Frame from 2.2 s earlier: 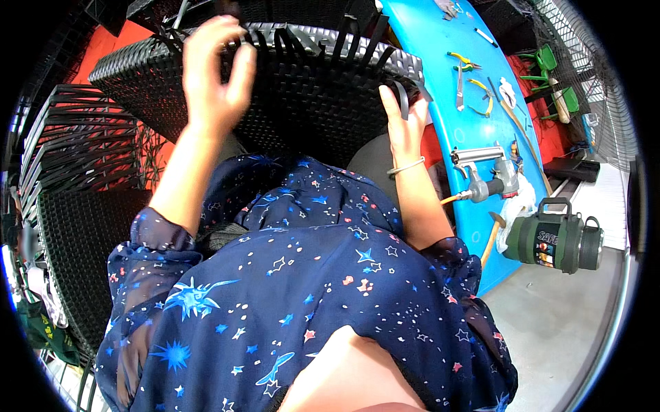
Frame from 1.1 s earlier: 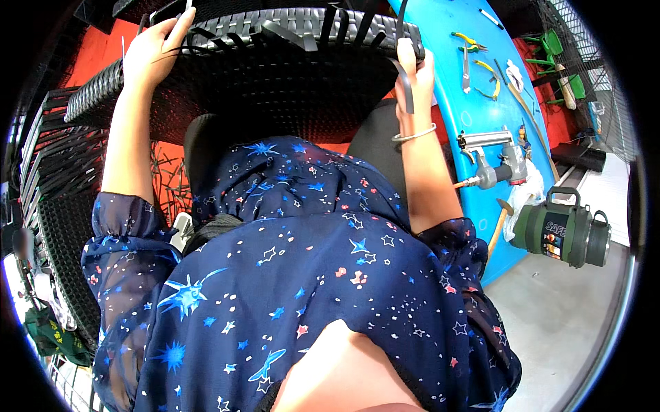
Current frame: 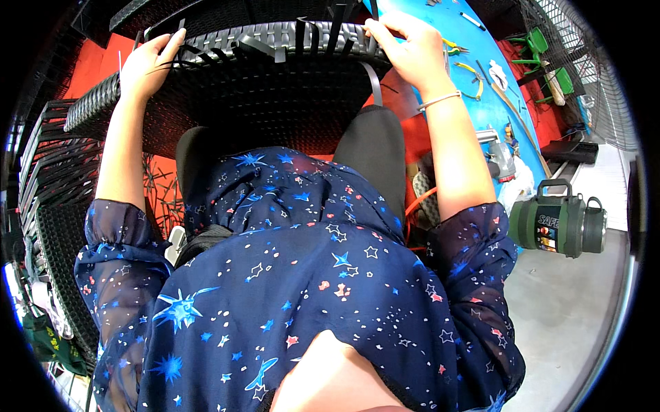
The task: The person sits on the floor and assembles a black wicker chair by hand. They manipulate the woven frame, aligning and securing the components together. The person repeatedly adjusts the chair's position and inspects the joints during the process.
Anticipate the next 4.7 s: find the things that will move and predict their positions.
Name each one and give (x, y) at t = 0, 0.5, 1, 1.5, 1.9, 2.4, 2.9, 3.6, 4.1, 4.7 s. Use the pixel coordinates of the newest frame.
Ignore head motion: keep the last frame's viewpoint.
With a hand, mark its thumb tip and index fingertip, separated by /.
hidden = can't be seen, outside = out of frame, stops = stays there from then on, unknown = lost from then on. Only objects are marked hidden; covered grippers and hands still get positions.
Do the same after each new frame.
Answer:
black woven wicker chair frame: (258, 84) (244, 82) (241, 79) (240, 87) (227, 85) (271, 68) (231, 66) (223, 77) stops
left hand: (184, 34)/(175, 46) (188, 24)/(178, 34) (188, 12)/(190, 27) (137, 43)/(130, 58) (135, 34)/(131, 53) (182, 7)/(163, 37) (168, 1)/(156, 25) (178, 9)/(164, 31) stops
right hand: (369, 27)/(370, 28) (352, 13)/(359, 12) (371, 10)/(367, 11) (407, 20)/(403, 21) (442, 39)/(414, 27) (477, 40)/(460, 30) (504, 49)/(495, 41) (228, 3)/outside (254, 38)/(253, 35) (230, 20)/(238, 12)

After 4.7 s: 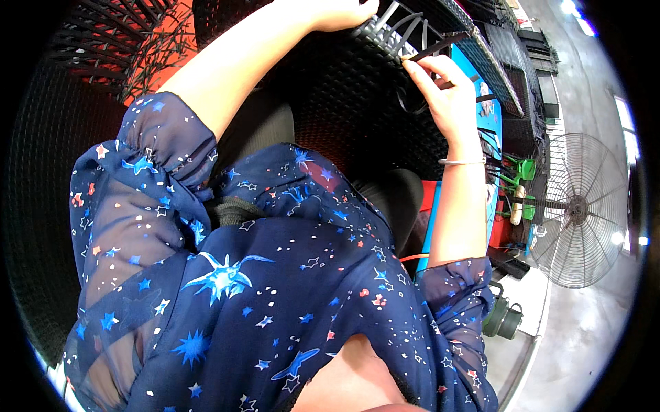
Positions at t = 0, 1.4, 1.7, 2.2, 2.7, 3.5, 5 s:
left hand: (372, 6)/(334, 1) (376, 18)/(341, 13) (374, 19)/(340, 14) (369, 14)/(338, 9) (366, 13)/(334, 10) (385, 68)/(399, 60) (386, 67)/(401, 51)
right hand: (407, 69)/(412, 65) (420, 62)/(424, 80) (419, 47)/(426, 61) (415, 43)/(417, 49) (405, 31)/(411, 42) (397, 31)/(403, 37) (409, 37)/(413, 38)

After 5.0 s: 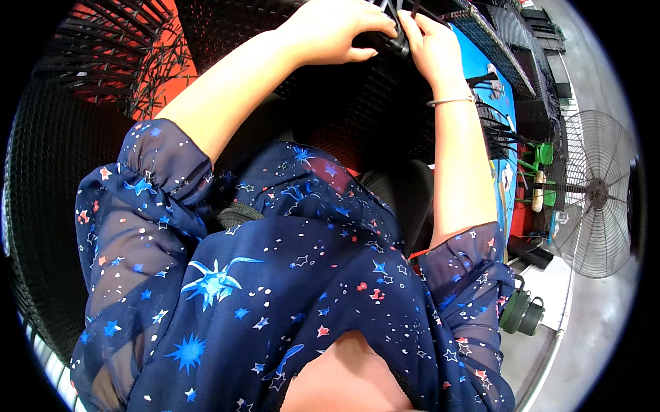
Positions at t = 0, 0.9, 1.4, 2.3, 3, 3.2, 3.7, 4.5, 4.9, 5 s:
left hand: (375, 52)/(388, 32) (379, 50)/(383, 33) (383, 47)/(386, 33) (382, 50)/(383, 37) (377, 49)/(384, 27) (374, 48)/(380, 27) (376, 49)/(380, 34) (379, 51)/(381, 34) (359, 62)/(387, 33) (359, 60)/(388, 22)
right hand: (399, 16)/(405, 17) (394, 6)/(397, 17) (417, 69)/(428, 52) (402, 59)/(408, 52) (393, 69)/(398, 48) (395, 63)/(403, 49) (402, 55)/(407, 50) (402, 44)/(407, 41) (394, 86)/(402, 83) (387, 110)/(392, 107)

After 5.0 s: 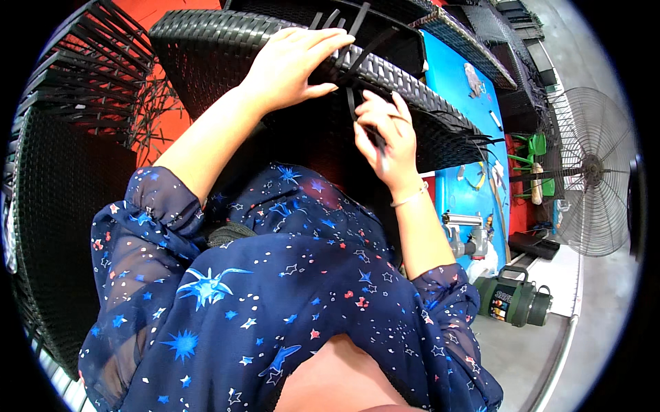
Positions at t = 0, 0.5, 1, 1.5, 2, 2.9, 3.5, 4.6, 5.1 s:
black woven wicker chair frame: (320, 105) (319, 93) (319, 87) (304, 93) (310, 103) (312, 112) (347, 107) (313, 106) (312, 101)
left hand: (329, 80)/(350, 40) (321, 96)/(336, 63) (322, 127)/(340, 105) (323, 121)/(332, 108) (318, 109)/(338, 101) (368, 53)/(360, 50) (351, 41)/(344, 41) (255, 15)/(247, 21) (252, 13)/(246, 19)
right hand: (359, 125)/(363, 120) (337, 135)/(339, 129) (335, 142)/(334, 128) (416, 132)/(440, 93) (361, 76)/(362, 52) (365, 79)/(368, 51) (472, 170)/(484, 159) (405, 139)/(407, 130) (410, 131)/(419, 129)

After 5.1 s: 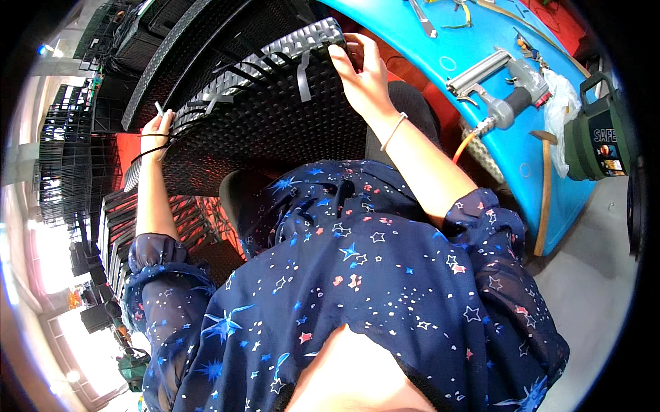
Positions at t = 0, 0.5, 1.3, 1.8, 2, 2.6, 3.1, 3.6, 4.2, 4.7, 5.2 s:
black woven wicker chair frame: (258, 113) (259, 114) (255, 121) (270, 122) (268, 124) (275, 124) (274, 122) (275, 116) (267, 126) (252, 128) (229, 130)
left hand: (170, 112)/(175, 115) (159, 109)/(163, 104) (289, 39)/(284, 33) (299, 29)/(289, 33) (300, 29)/(290, 34) (309, 29)/(297, 34) (302, 31)/(292, 36) (300, 32)/(294, 30) (304, 26)/(297, 32) (311, 27)/(301, 40) (290, 29)/(277, 19)
right hand: (325, 53)/(344, 37) (327, 52)/(345, 31) (325, 73)/(335, 22) (357, 65)/(360, 39) (341, 61)/(336, 37) (322, 18)/(332, 18) (289, 15)/(302, 14) (298, 9)/(309, 20) (338, 63)/(318, 44) outside (346, 27)/(324, 25)

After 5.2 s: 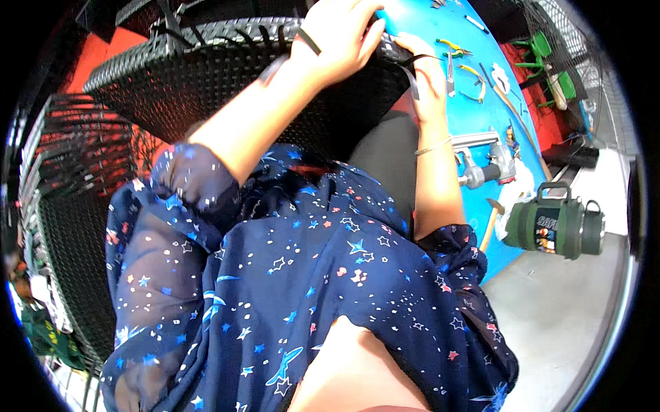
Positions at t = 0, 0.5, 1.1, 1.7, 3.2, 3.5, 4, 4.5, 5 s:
black woven wicker chair frame: (253, 77) (284, 77) (294, 79) (286, 81) (291, 85) (295, 82) (295, 81) (293, 82) (259, 76)
left hand: (385, 32)/(380, 16) (352, 146)/(374, 137) (377, 57)/(388, 23) (379, 66)/(383, 28) (396, 70)/(379, 29) (393, 68)/(377, 27) (389, 67)/(375, 30) (391, 68)/(376, 30) (336, 167)/(362, 137)
right hand: (415, 58)/(398, 44) (425, 52)/(400, 41) (416, 46)/(403, 29) (418, 52)/(407, 40) (430, 54)/(411, 40) (416, 74)/(414, 50) (397, 66)/(402, 63) (395, 60)/(402, 70) (405, 60)/(406, 65)

